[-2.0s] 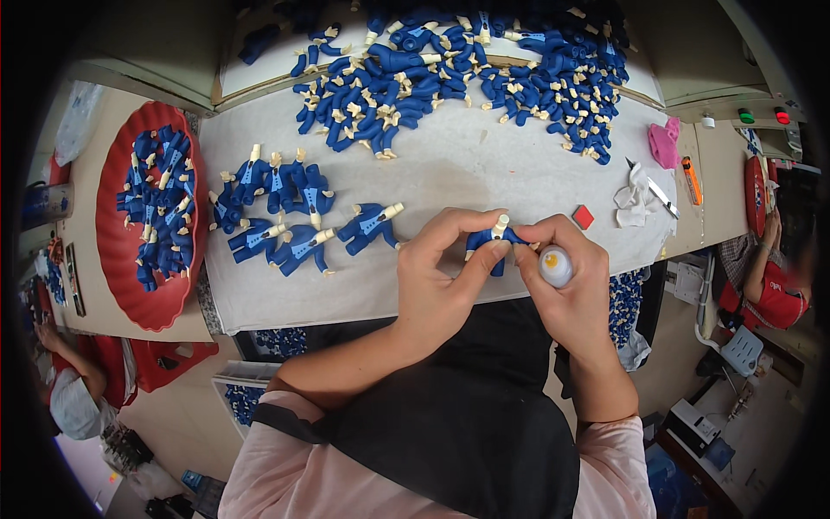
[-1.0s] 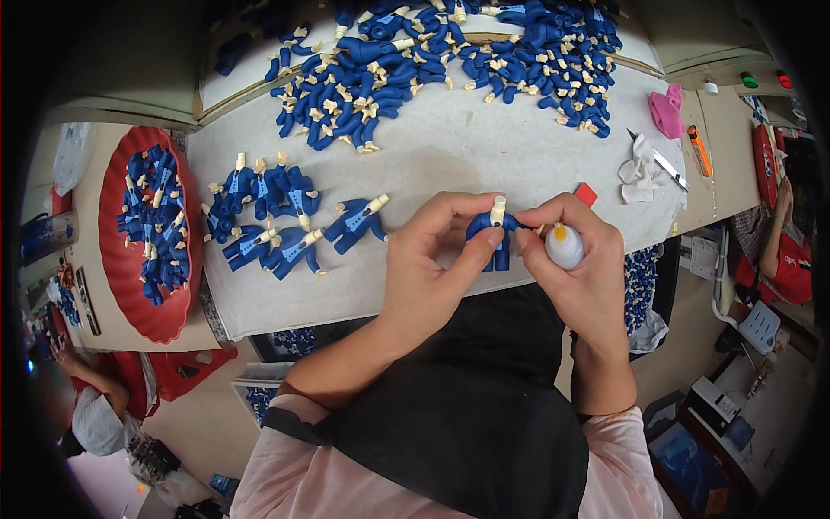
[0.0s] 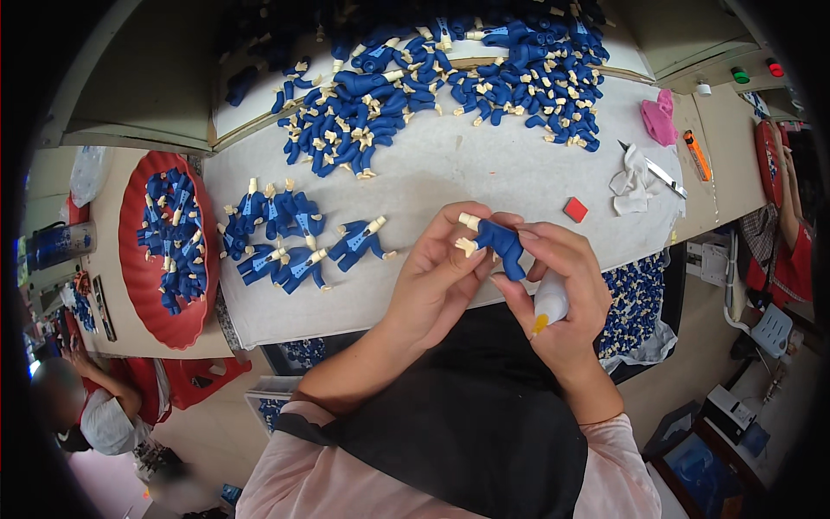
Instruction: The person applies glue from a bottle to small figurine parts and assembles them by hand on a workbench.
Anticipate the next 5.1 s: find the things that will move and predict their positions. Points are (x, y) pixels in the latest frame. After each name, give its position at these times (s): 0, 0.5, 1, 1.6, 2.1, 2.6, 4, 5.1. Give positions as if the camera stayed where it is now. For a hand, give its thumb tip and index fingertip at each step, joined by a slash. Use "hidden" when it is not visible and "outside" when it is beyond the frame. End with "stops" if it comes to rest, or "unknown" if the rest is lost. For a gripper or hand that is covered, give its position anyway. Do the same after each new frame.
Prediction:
glue bottle with yellow nozzle: (550, 301) (535, 323) (568, 281) (574, 282) (572, 264) (578, 261) (591, 331) (572, 336)
blue suited figurine: (499, 243) (496, 248) (500, 249) (474, 243) (371, 215) hidden (320, 210) (320, 210)
left hand: (476, 246)/(490, 212) (465, 227)/(510, 215) (488, 261)/(489, 223) (468, 245)/(480, 218) (383, 218)/(366, 205) (361, 101)/(333, 94) (474, 252)/(503, 219) (475, 258)/(498, 219)
right hand: (500, 276)/(526, 237) (501, 282)/(519, 254) (512, 270)/(535, 233) (529, 264)/(545, 227) (532, 251)/(541, 221) (537, 249)/(551, 219) (552, 362)/(621, 321) (526, 346)/(596, 328)

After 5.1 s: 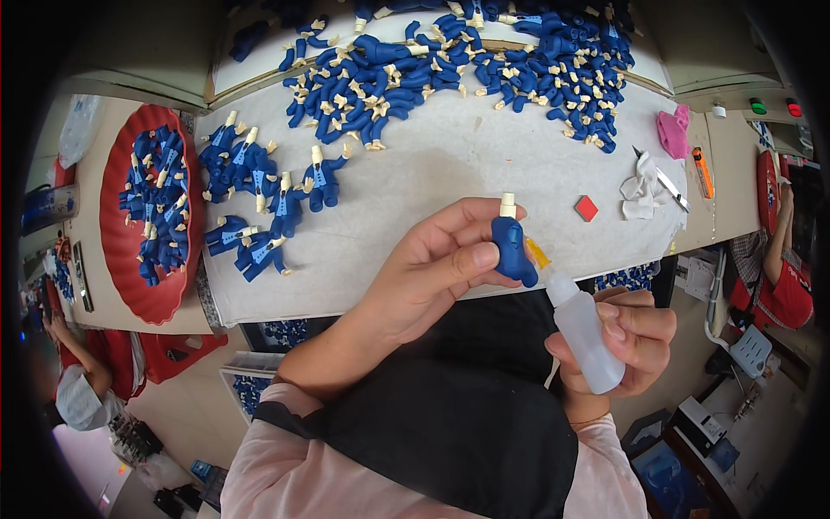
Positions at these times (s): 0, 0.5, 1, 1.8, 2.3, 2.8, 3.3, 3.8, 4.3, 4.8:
glue bottle with yellow nozzle: (584, 337) (577, 336) (574, 334) (581, 329) (580, 324) (644, 273) (597, 158) (640, 250) (617, 296) (598, 321)
blue figurine body with cream neck: (511, 245) (501, 229) (500, 226) (511, 245) (512, 244) (479, 216) (468, 217) (499, 231) (512, 248) (518, 255)
small blue figurine arm: hidden hidden hidden hidden hidden hidden hidden (595, 219) (557, 262) (539, 262)
left hand: (490, 247)/(513, 208) (485, 239)/(498, 192) (483, 231)/(503, 187) (492, 240)/(520, 208) (492, 239)/(517, 209) (454, 216)/(485, 180) (441, 216)/(471, 182) (473, 228)/(502, 196) (497, 253)/(517, 219) (499, 256)/(521, 223)
right hand: (534, 344)/(608, 331) (530, 342)/(600, 328) (523, 348)/(592, 326) (527, 342)/(597, 319) (529, 337)/(597, 311) (606, 268)/(661, 253) (589, 160)/(593, 137) (580, 226)/(586, 204) (559, 271)/(569, 256) (534, 274)/(554, 265)

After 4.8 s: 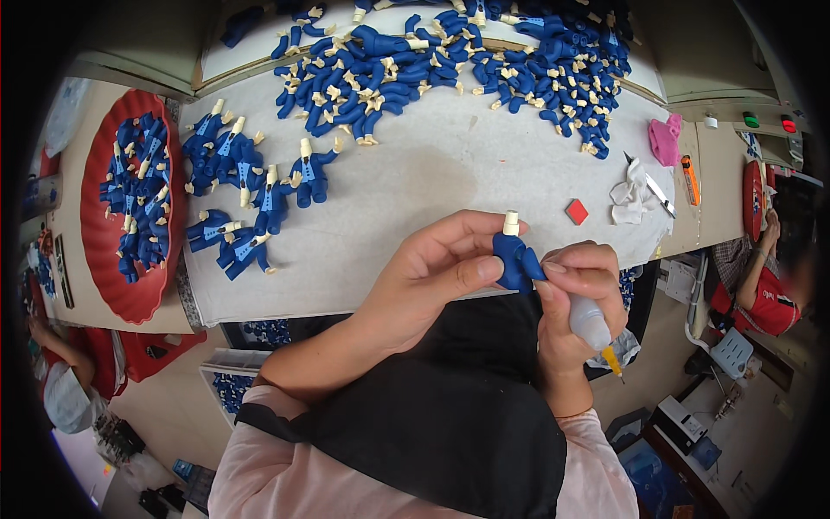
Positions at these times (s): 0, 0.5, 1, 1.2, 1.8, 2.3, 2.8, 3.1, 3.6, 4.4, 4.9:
glue bottle with yellow nozzle: (590, 324) (582, 319) (569, 335) (554, 343) (526, 364) (540, 354) (536, 355) (535, 354) (534, 334) (651, 278) (643, 236)
blue figurine body with cream neck: (511, 257) (511, 256) (512, 259) (503, 258) (492, 265) (502, 274) (500, 273) (498, 270) (500, 279) (486, 263) (480, 246)
small blue figurine arm: (532, 265) (527, 261) (523, 266) (512, 267) (493, 279) (489, 280) (485, 275) (483, 272) (497, 294) (492, 273) hidden
left hand: (493, 258)/(514, 225) (495, 262)/(515, 224) (497, 274)/(514, 229) (492, 277)/(507, 227) (484, 274)/(501, 231) (480, 259)/(516, 232) (474, 251)/(516, 236) (472, 249)/(514, 234) (493, 299)/(507, 252) (498, 297)/(501, 233) (496, 271)/(499, 213)
right hand: (526, 276)/(548, 268) (524, 269)/(543, 262) (519, 274)/(535, 270) (510, 278)/(525, 272) (495, 302)/(515, 298) (494, 305)/(521, 291) (495, 307)/(517, 293) (492, 308)/(513, 290) (495, 293)/(518, 283) (619, 243)/(636, 232) (628, 217)/(642, 205)

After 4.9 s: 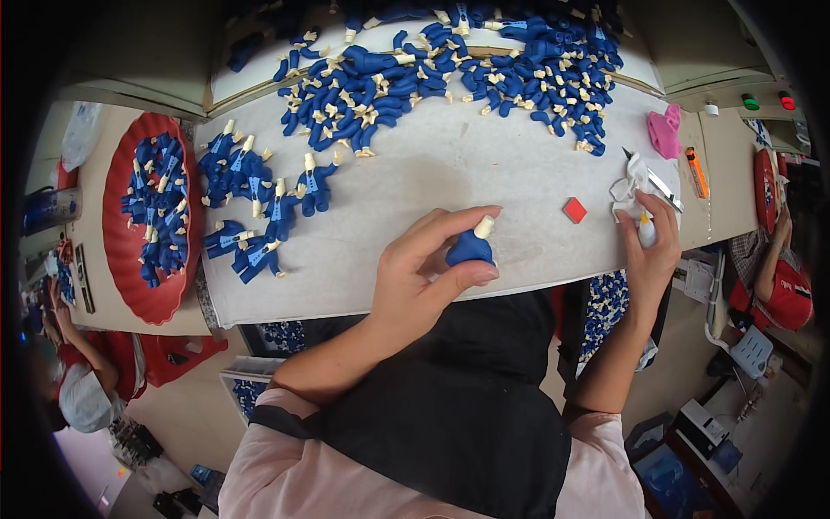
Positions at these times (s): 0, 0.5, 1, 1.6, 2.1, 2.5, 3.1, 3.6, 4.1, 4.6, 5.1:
glue bottle with yellow nozzle: (646, 231) (605, 292) (575, 254) (608, 260) (583, 313) (607, 320) (658, 293) (644, 251) (607, 259) (634, 235) (520, 302)
blue figurine body with cream neck: (472, 248) (486, 245) (486, 277) (490, 273) (488, 252) (481, 244) (471, 243) (462, 236) (444, 228) (454, 240) (452, 258)
small blue figurine arm: hidden hidden hidden hidden hidden (492, 257) (474, 261) (473, 250) (458, 250) (443, 250) hidden
crumpled white wiping cloth: (629, 189) (557, 216) (523, 236) (552, 237) (534, 262) (571, 259) (644, 246) (607, 200) (607, 200) (607, 191) (470, 235)
left hand: (489, 271)/(489, 215) (500, 280)/(499, 200) (495, 311)/(502, 231) (494, 310)/(512, 223) (444, 230)/(515, 210) (429, 218)/(502, 204) (418, 192)/(506, 203) (496, 280)/(490, 192) (477, 262)/(473, 187) (433, 231)/(501, 209) (490, 277)/(498, 205)
right hand: (630, 213)/(643, 199) (564, 257)/(589, 246) (519, 258)/(540, 235) (554, 252)/(579, 237) (526, 292)/(556, 274) (554, 289)/(588, 271) (634, 256)/(657, 253) (621, 233)/(647, 212) (584, 237)/(596, 223) (617, 215)/(626, 202) (504, 274)/(487, 243)

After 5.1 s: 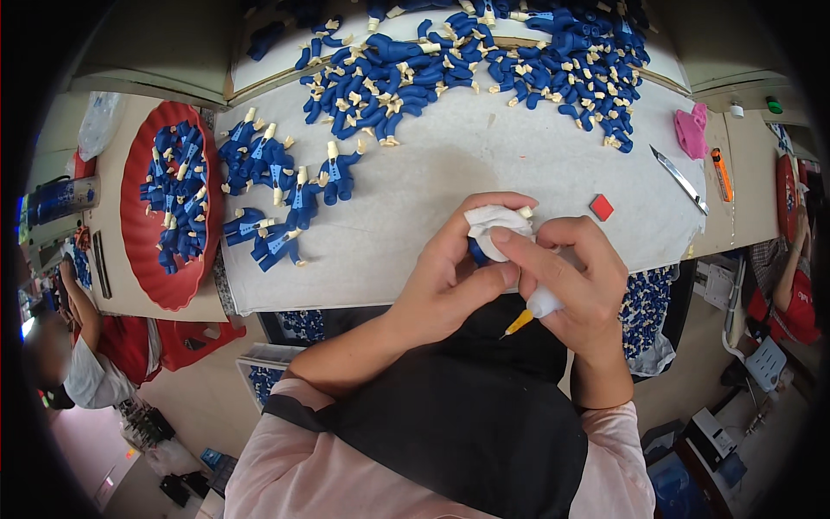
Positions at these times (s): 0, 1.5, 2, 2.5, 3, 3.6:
glue bottle with yellow nozzle: (545, 300) (634, 289) (605, 336) (598, 332) (595, 331) (590, 331)
blue figurine body with cream neck: (477, 252) (507, 236) (511, 255) (512, 256) (512, 258) (508, 243)
crumpled white wiping cloth: (497, 228) (646, 176) stops
left hand: (515, 272)/(525, 199) (490, 213)/(522, 198) (496, 229)/(531, 212) (500, 228)/(530, 215) (500, 234)/(527, 215) (503, 238)/(506, 203)
right hand: (529, 270)/(514, 238) (605, 303)/(645, 267) (549, 362)/(627, 327) (540, 353)/(616, 319) (542, 342)/(617, 317) (537, 337)/(610, 317)

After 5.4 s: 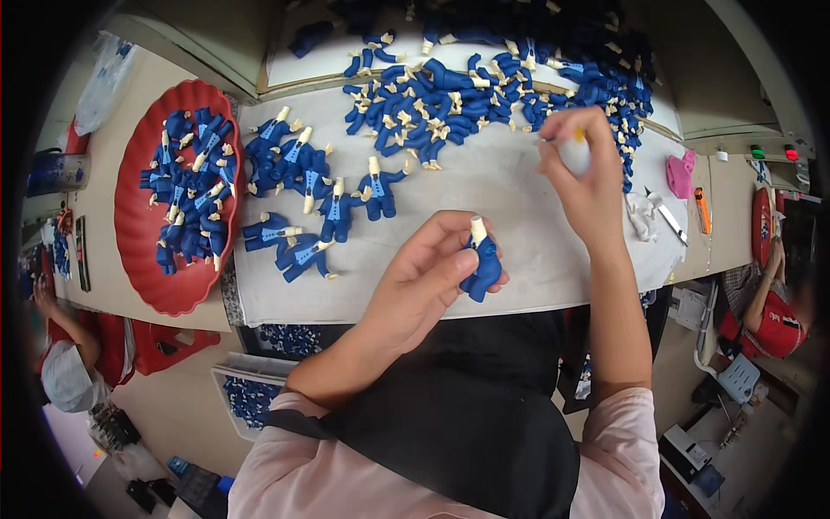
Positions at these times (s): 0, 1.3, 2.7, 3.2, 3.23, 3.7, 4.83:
glue bottle with yellow nozzle: (575, 153) (603, 290) (586, 314) (580, 311) (579, 309) (571, 280) (565, 280)
blue figurine body with cream neck: (482, 265) (529, 261) (528, 267) (528, 267) (527, 265) (518, 251) (517, 249)
small blue figurine arm: hidden hidden (509, 263) (506, 269) (506, 267) (498, 252) (495, 251)
small blue figurine arm: hidden (563, 254) (556, 270) (550, 268) (550, 266) (539, 250) (536, 250)
left hand: (477, 258)/(491, 228) (519, 252)/(527, 225) (532, 276)/(533, 243) (528, 278)/(529, 248) (527, 276)/(528, 247) (519, 257)/(520, 231) (514, 254)/(521, 227)
right hand: (543, 153)/(553, 126) (556, 265)/(573, 248) (553, 278)/(566, 266) (547, 282)/(559, 264) (546, 281)/(558, 263) (541, 260)/(545, 249) (535, 260)/(539, 250)

